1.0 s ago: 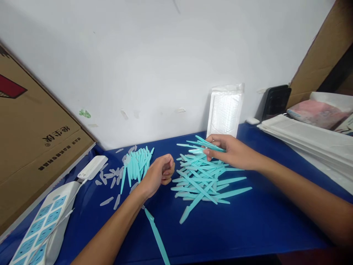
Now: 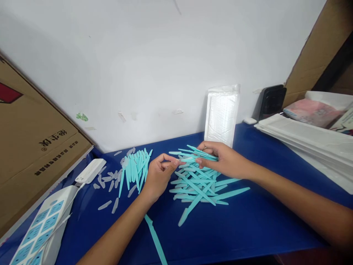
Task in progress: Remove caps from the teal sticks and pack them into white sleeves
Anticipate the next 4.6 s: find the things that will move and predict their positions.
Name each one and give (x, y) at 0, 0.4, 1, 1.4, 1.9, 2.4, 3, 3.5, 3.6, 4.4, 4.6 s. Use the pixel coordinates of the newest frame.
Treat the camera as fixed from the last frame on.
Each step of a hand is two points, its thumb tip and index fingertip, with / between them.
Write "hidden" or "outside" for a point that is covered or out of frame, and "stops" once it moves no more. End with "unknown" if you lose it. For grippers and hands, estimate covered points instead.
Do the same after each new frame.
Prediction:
clear plastic cap: (183, 162) (187, 168) hidden hidden hidden hidden hidden hidden hidden hidden hidden
clear plastic cap: hidden hidden hidden hidden hidden hidden hidden hidden (167, 154) (173, 157) (173, 161)
left hand: (179, 159)/(176, 164) (188, 164)/(183, 167) (164, 161)/(164, 158) (167, 152)/(167, 155) (158, 158)/(160, 157) (166, 152)/(168, 157) (157, 150)/(156, 162) (164, 150)/(171, 156) (166, 151)/(172, 154) (164, 154)/(167, 164) (166, 157)/(167, 169)
right hand: (197, 163)/(200, 160) (194, 168)/(197, 163) (198, 157)/(202, 157) (198, 156)/(202, 158) (198, 156)/(202, 159) (198, 156)/(202, 158) (197, 157)/(201, 159) (197, 158)/(201, 159) (197, 158)/(201, 159) (199, 167)/(201, 168) (200, 168)/(202, 171)

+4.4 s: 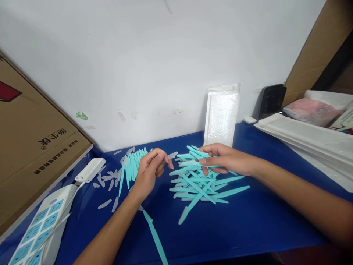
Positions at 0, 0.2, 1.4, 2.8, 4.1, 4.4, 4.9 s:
clear plastic cap: (173, 155) (173, 159) (178, 161) hidden hidden hidden hidden
clear plastic cap: hidden hidden hidden hidden (171, 155) (176, 156) (179, 158)
left hand: (164, 153)/(167, 163) (166, 156)/(167, 167) (174, 158)/(172, 169) (163, 152)/(162, 162) (170, 152)/(171, 152) (174, 157)/(171, 154) (175, 158)/(174, 155)

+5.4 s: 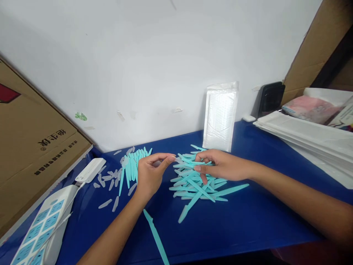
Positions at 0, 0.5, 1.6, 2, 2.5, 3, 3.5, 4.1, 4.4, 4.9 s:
bunch of teal sticks: (194, 163) (193, 163) (194, 165) (198, 153) (198, 152) (197, 156) (197, 157) (198, 158) (198, 157) (197, 161)
clear plastic cap: hidden hidden hidden hidden (163, 150) (181, 157) (181, 159) (185, 161) (183, 158) (186, 163)
left hand: (174, 156)/(174, 157) (178, 157)/(178, 157) (182, 157)/(182, 158) (167, 155)/(168, 146) (163, 148)/(163, 150) (177, 157)/(177, 154) (176, 157)/(176, 158) (182, 161)/(180, 160) (179, 160)/(177, 158) (182, 163)/(179, 159)
right hand: (195, 170)/(202, 175) (193, 172)/(205, 175) (189, 174)/(203, 187) (194, 161)/(205, 173) (195, 161)/(206, 173) (194, 164)/(204, 177) (195, 166)/(205, 178) (195, 168)/(207, 180) (196, 166)/(206, 178) (196, 172)/(209, 182)

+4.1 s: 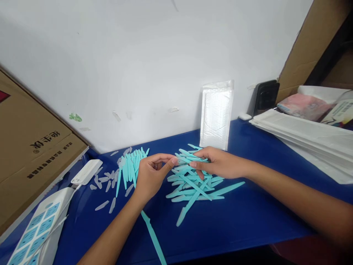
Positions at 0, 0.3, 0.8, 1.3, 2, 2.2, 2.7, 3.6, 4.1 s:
clear plastic cap: hidden hidden hidden hidden hidden hidden (161, 200) (164, 159) (180, 160)
left hand: (177, 160)/(176, 159) (175, 160)/(173, 158) (177, 163)/(175, 159) (181, 164)/(180, 162) (161, 156)/(165, 143) (155, 147)/(156, 140) (164, 156)/(162, 162) (167, 160)/(167, 154) (175, 159)/(172, 155)
right hand: (190, 168)/(202, 179) (191, 165)/(202, 177) (191, 172)/(204, 181) (187, 174)/(198, 183) (189, 163)/(200, 173) (190, 162)/(200, 172) (190, 161)/(202, 172) (189, 164)/(201, 173) (186, 170)/(198, 179)

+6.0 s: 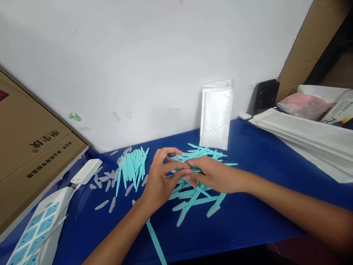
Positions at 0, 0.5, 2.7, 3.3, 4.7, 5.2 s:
bunch of teal sticks: (186, 163) (186, 157) hidden (228, 140) hidden hidden
single teal stick: (155, 240) (155, 240) (155, 240) (155, 240) (151, 212) (188, 138)
clear plastic cap: (136, 206) (136, 206) (136, 206) (136, 206) (130, 213) (155, 152)
left hand: (189, 169)/(192, 169) (150, 150)/(161, 140) (276, 126)/(261, 134) (176, 134)/(176, 137) (132, 211)/(129, 211) (158, 156)/(157, 157)
right hand: (186, 176)/(186, 182) (184, 164)/(194, 177) unknown

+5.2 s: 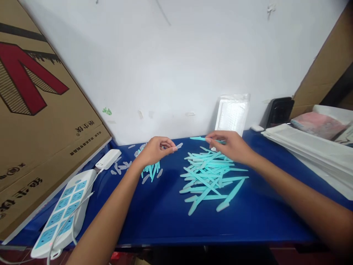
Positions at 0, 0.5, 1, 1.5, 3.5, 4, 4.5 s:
bunch of teal sticks: hidden hidden hidden hidden (279, 105) (264, 111) (251, 117)
single teal stick: (205, 139) (206, 152) (207, 152) (204, 157) hidden hidden hidden
white padded sleeve: (232, 118) (232, 118) (232, 118) (232, 118) (232, 118) (239, 109) (195, 133)
clear plastic cap: (179, 146) (186, 155) (187, 154) (194, 156) hidden hidden hidden
left hand: (179, 150)/(176, 152) (183, 157)/(182, 157) (184, 157)/(183, 157) (188, 159)/(187, 157) (233, 130)/(208, 119) (241, 122)/(228, 107) (186, 144)/(190, 126)
right hand: (207, 141)/(206, 143) (206, 153)/(203, 154) (207, 153)/(203, 154) (203, 158)/(200, 161) (254, 109)/(266, 119) unknown

